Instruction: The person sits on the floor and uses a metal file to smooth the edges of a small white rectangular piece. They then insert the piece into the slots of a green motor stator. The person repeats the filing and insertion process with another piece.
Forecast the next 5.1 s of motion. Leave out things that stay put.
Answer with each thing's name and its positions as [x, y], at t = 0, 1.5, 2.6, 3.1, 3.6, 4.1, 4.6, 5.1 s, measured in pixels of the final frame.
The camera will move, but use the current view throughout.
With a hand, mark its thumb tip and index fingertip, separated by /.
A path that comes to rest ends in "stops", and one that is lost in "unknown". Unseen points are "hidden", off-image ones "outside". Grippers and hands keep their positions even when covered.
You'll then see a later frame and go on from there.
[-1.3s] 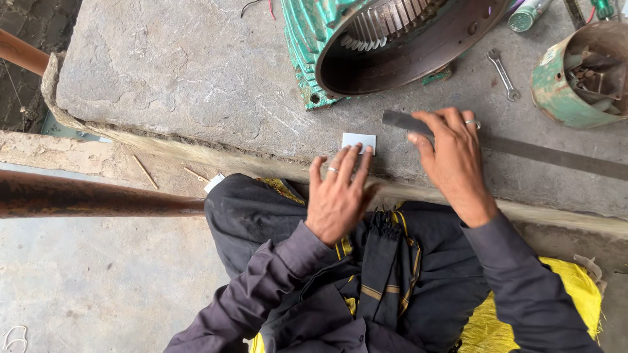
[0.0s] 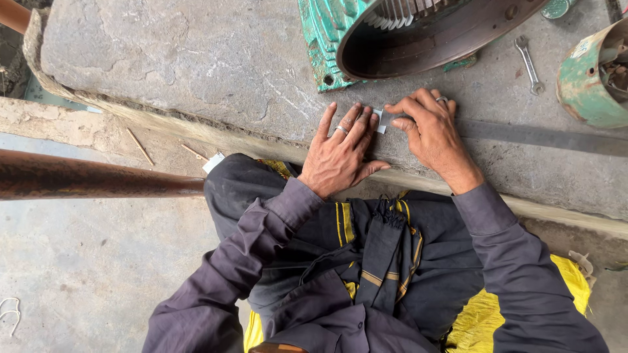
small white rectangular piece: [370, 121] [377, 117] [379, 120] [377, 121] [373, 124] [376, 119] [380, 113] [378, 113]
long flat steel ruler: [505, 133] [529, 135] [506, 131] [506, 131] [521, 130] [526, 130] [523, 131] [519, 132]
left hand: [389, 167]/[372, 112] [393, 166]/[379, 113] [389, 164]/[380, 113] [389, 164]/[380, 113] [384, 155]/[372, 115] [397, 170]/[390, 129] [404, 168]/[389, 121] [406, 167]/[387, 119]
right hand: [394, 123]/[390, 114] [392, 114]/[396, 101] [390, 120]/[393, 111] [390, 123]/[394, 114] [400, 115]/[405, 103] [402, 114]/[404, 105] [400, 111]/[404, 103] [397, 116]/[399, 108]

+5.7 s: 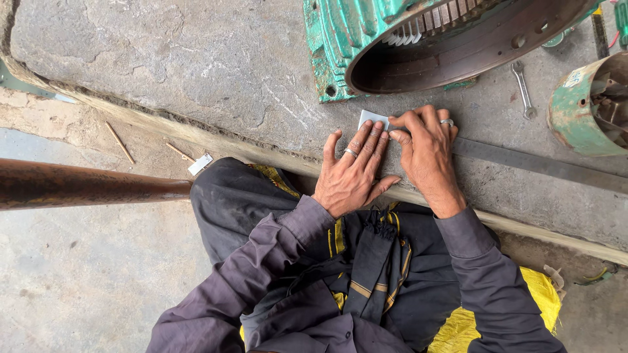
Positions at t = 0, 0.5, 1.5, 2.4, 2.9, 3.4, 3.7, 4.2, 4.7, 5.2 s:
small white rectangular piece: [374, 122] [376, 125] [369, 127] [371, 124] [371, 127] [368, 124] [368, 127] [367, 142] [391, 210] [391, 210]
long flat steel ruler: [512, 159] [520, 163] [508, 159] [512, 163] [530, 176] [515, 161] [507, 150] [543, 183] [535, 180] [535, 180]
left hand: [398, 178]/[383, 131] [399, 179]/[383, 131] [391, 178]/[377, 133] [391, 177]/[377, 133] [390, 176]/[380, 135] [388, 174]/[382, 136] [389, 174]/[383, 138] [377, 175]/[382, 144] [384, 214]/[384, 199] [382, 215]/[379, 197]
right hand: [393, 130]/[393, 122] [399, 131]/[404, 124] [388, 130]/[390, 123] [392, 129]/[395, 125] [400, 124]/[404, 117] [388, 135]/[393, 124] [389, 124]/[394, 113] [409, 114]/[412, 103] [408, 220]/[397, 208] [401, 229]/[400, 218]

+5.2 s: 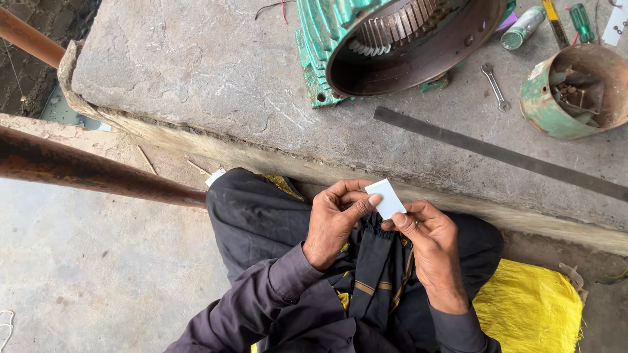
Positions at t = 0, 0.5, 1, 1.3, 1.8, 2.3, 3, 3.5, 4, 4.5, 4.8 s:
small white rectangular piece: [386, 199] [377, 216] [384, 204] [384, 210] [373, 207] hidden hidden [360, 134] [352, 134] [372, 161] [370, 164]
left hand: [375, 200]/[373, 187] [361, 198]/[376, 184] [377, 207]/[379, 191] [381, 216]/[380, 203] [379, 216]/[375, 201] [368, 133]/[366, 117] [367, 139]/[368, 128] [377, 171]/[367, 136] [365, 166]/[363, 141] [369, 159]/[371, 150] [369, 166]/[368, 159]
right hand: [398, 217]/[397, 209] [396, 211]/[399, 206] [394, 209]/[399, 198] [397, 211]/[398, 204] [388, 212]/[389, 206] [408, 162]/[410, 155] [388, 123]/[394, 107] [389, 122]/[390, 112] [366, 131]/[371, 123] [377, 162]/[389, 143] [376, 169]/[382, 162]

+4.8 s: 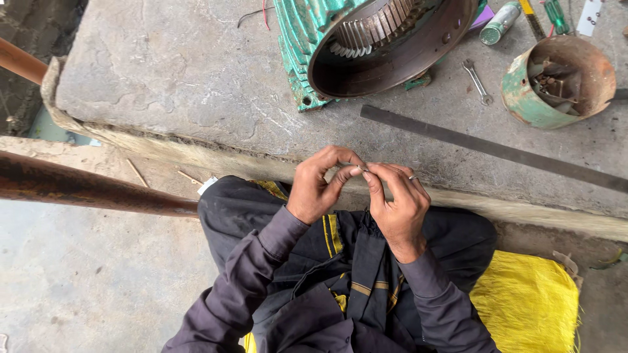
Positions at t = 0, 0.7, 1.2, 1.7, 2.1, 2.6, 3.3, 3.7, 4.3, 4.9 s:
small white rectangular piece: [360, 169] [357, 216] [354, 172] [352, 136] [350, 136] [352, 138] [352, 127] [352, 129] [353, 129] [357, 146]
long flat steel ruler: [494, 148] [494, 148] [494, 148] [487, 145] [475, 146] [458, 131] [487, 151] [473, 137] [454, 128] [477, 154]
left hand: [359, 170]/[357, 164] [352, 217]/[354, 207] [366, 135]/[353, 123] [366, 155]/[365, 137] [379, 169]/[364, 137] [379, 171]/[366, 140] [379, 168]/[354, 131] [364, 163]/[353, 131] [355, 151]/[350, 122] [361, 173]/[362, 144]
right hand: [366, 173]/[372, 166] [369, 228]/[371, 218] [398, 146]/[399, 135] [387, 123]/[384, 109] [377, 127]/[377, 123] [370, 132]/[369, 124] [374, 122]/[378, 115] [368, 123]/[371, 113] [369, 134]/[370, 127] [384, 141]/[388, 138]

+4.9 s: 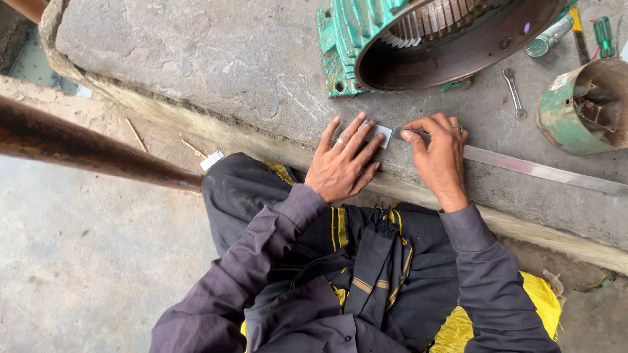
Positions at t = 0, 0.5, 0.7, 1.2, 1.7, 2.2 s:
long flat steel ruler: [514, 165] [512, 159] [510, 156] [505, 151] [513, 157] [511, 156]
left hand: [377, 165]/[383, 134] [393, 173]/[388, 136] stops
right hand: [404, 134]/[408, 131] [402, 123]/[405, 120] [392, 125]/[401, 120] [390, 123]/[396, 117] [394, 115]/[403, 109] [394, 120]/[402, 116]

